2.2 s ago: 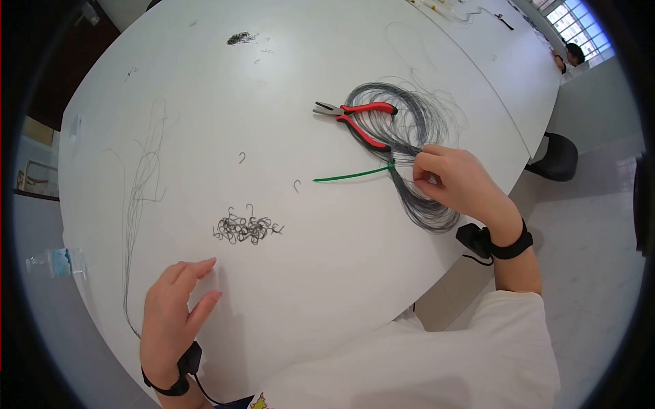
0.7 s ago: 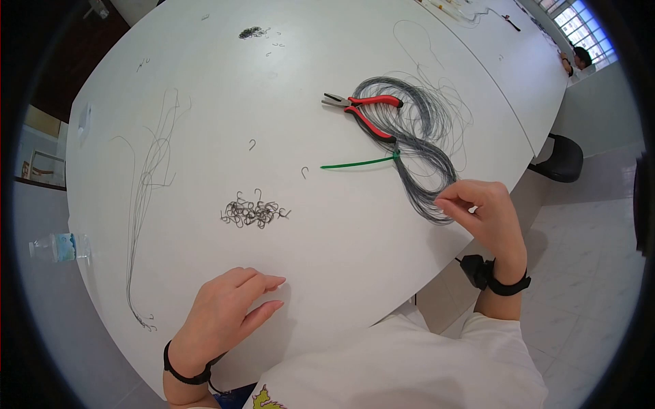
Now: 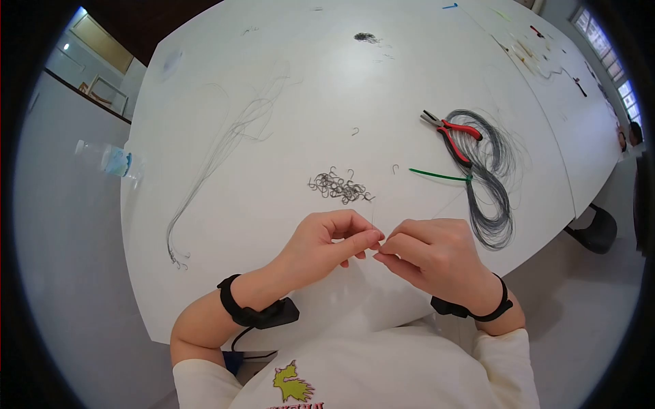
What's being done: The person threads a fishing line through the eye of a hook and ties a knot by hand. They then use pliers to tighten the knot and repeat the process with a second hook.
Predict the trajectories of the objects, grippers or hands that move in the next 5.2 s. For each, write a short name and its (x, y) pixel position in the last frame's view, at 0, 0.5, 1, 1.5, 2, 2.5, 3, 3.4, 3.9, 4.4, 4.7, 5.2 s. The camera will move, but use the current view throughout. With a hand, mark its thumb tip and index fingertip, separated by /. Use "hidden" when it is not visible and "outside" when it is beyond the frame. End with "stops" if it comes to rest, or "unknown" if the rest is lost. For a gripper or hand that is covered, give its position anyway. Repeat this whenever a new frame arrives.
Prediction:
single strand of fishing line: (375, 233) (320, 307) (301, 236) (315, 250) (291, 245) (295, 258) (295, 202) (329, 213) (338, 207) (342, 207) stops
small metal fishing hook: (395, 169) (395, 169) (395, 169) (395, 169) (360, 259) hidden hidden hidden (339, 212) stops
left hand: (372, 236)/(378, 242) (204, 173)/(210, 195) (299, 246)/(296, 252) (315, 252)/(314, 256) (286, 248)/(283, 250) (292, 255)/(289, 258) (289, 233)/(290, 197) (332, 228)/(336, 208) (328, 209)/(330, 208) (328, 211)/(331, 209) stops
right hand: (384, 255)/(398, 252) (352, 289)/(352, 282) (382, 159)/(363, 147) (358, 207)/(334, 180) (368, 263)/(366, 262) (335, 238)/(326, 224) (343, 228)/(348, 227) (348, 214)/(348, 215) (348, 211)/(350, 201) (356, 205)/(362, 201) (347, 217)/(350, 206) (376, 162)/(378, 157)

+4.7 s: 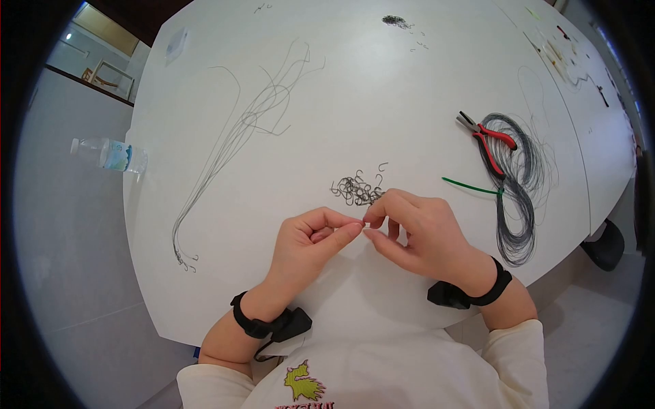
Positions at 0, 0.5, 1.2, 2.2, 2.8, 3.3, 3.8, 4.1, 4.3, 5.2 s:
single strand of fishing line: (365, 224) (370, 224) (354, 209) (352, 217) (356, 218) (351, 219) (357, 218) (356, 218) (370, 197) (350, 212)
small metal fishing hook: (360, 221) (359, 222) (347, 210) (348, 217) (351, 225) (349, 220) (351, 217) (350, 217) (338, 207) (342, 210)
left hand: (353, 229)/(357, 226) (348, 226)/(352, 226) (339, 216)/(344, 214) (342, 218)/(345, 221) (345, 220)/(347, 221) (345, 219)/(349, 220) (343, 221)/(347, 222) (342, 218)/(345, 221) (331, 210)/(335, 211) (334, 212)/(338, 212)
right hand: (375, 234)/(379, 223) (410, 171)/(413, 166) (369, 205)/(375, 202) (365, 220)/(365, 214) (368, 225)/(372, 221) (360, 222)/(366, 220) (362, 224)/(370, 218) (374, 216)/(378, 214) (405, 190)/(410, 188) (358, 219)/(362, 209)

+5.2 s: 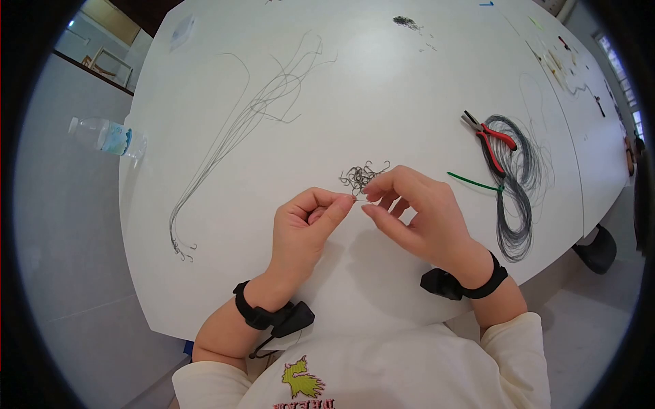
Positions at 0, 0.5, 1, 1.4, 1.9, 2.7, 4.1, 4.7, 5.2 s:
single strand of fishing line: (361, 200) (362, 205) (364, 209) (361, 206) (364, 209) (347, 241) (377, 254) stops
small metal fishing hook: (356, 197) (360, 203) (364, 208) hidden hidden hidden (362, 213) (365, 218) (363, 222)
left hand: (346, 200)/(349, 200) (352, 209)/(354, 207) (354, 212)/(352, 213) (350, 208)/(350, 208) (356, 210)/(354, 211) (367, 167)/(363, 174) (356, 214)/(352, 216) (354, 222)/(356, 222) (355, 224)/(352, 228)
right hand: (372, 206)/(376, 196) (373, 210)/(378, 206) (374, 212)/(379, 206) (374, 215)/(375, 201) (379, 211)/(381, 209) (346, 258)/(323, 245) (387, 208)/(375, 188) (375, 215)/(360, 183) (382, 222)/(377, 205)

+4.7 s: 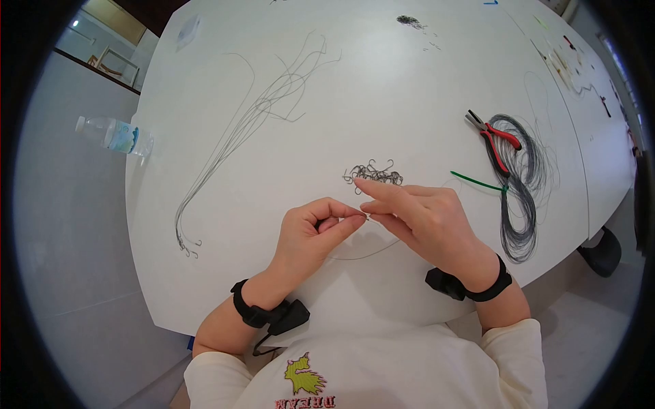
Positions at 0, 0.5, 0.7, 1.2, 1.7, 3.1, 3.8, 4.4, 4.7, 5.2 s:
left hand: (357, 220)/(358, 220) (358, 223)/(354, 226) (355, 222)/(353, 225) (354, 219)/(358, 218) (354, 219)/(356, 219) (347, 207)/(358, 212) (355, 219)/(352, 219) (353, 221)/(348, 220) stops
right hand: (377, 213)/(362, 181) (383, 221)/(379, 204) (380, 223)/(383, 217) (381, 215)/(385, 215) (381, 221)/(383, 217) (381, 218)/(383, 218) (383, 221)/(380, 218) (388, 211)/(385, 207) (384, 214)/(386, 212) (384, 220)/(385, 218)

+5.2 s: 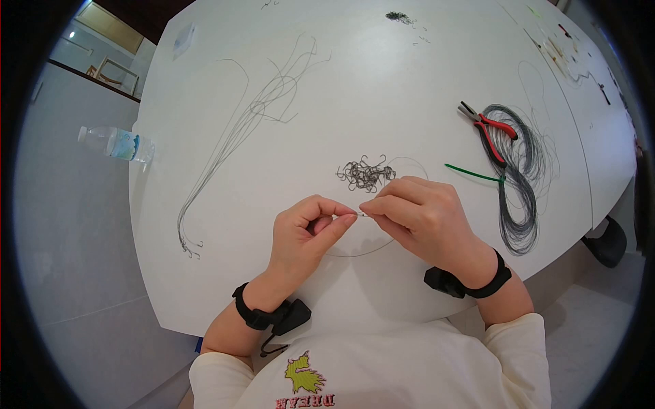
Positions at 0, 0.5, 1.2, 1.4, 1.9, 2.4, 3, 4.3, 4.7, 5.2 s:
left hand: (348, 220)/(348, 215) (347, 217)/(342, 217) (349, 216)/(345, 215) (349, 219)/(348, 217) (349, 220)/(347, 218) (349, 218)/(344, 223) (350, 212)/(353, 203) (359, 213)/(355, 211) stops
right hand: (376, 214)/(377, 212) (375, 219)/(370, 202) (379, 208)/(379, 205) (378, 211)/(379, 209) (375, 220)/(375, 212) (369, 222)/(373, 219) (376, 216)/(387, 218) (383, 216)/(388, 214) (385, 216)/(395, 216) (383, 217)/(384, 213)

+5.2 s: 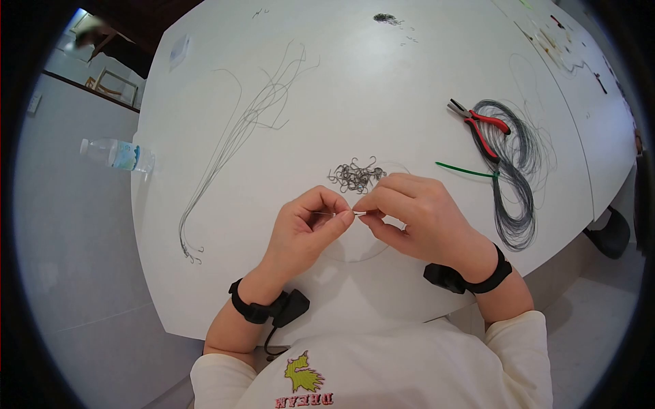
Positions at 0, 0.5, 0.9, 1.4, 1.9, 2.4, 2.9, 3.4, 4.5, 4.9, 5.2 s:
small metal fishing hook: (356, 214) (354, 215) (352, 214) (350, 213) (348, 212) (354, 224) (347, 220) (343, 216) (350, 218) (351, 220) (354, 222)
left hand: (347, 217)/(342, 215) (346, 214)/(341, 216) (347, 220)/(342, 221) (351, 227)/(346, 226) (341, 217)/(336, 216) (345, 226)/(340, 225) (338, 227)/(334, 225) (334, 223)/(327, 221) (337, 224)/(333, 221) (339, 225)/(337, 221) (341, 227)/(339, 224)
right hand: (371, 217)/(372, 213) (372, 216)/(368, 208) (371, 221)/(373, 221) (370, 224)/(372, 220) (372, 216)/(372, 210) (368, 216)/(374, 212) (359, 219)/(363, 215) (359, 211)/(364, 209) (369, 213)/(369, 209) (372, 216)/(371, 212) (372, 221)/(374, 216)

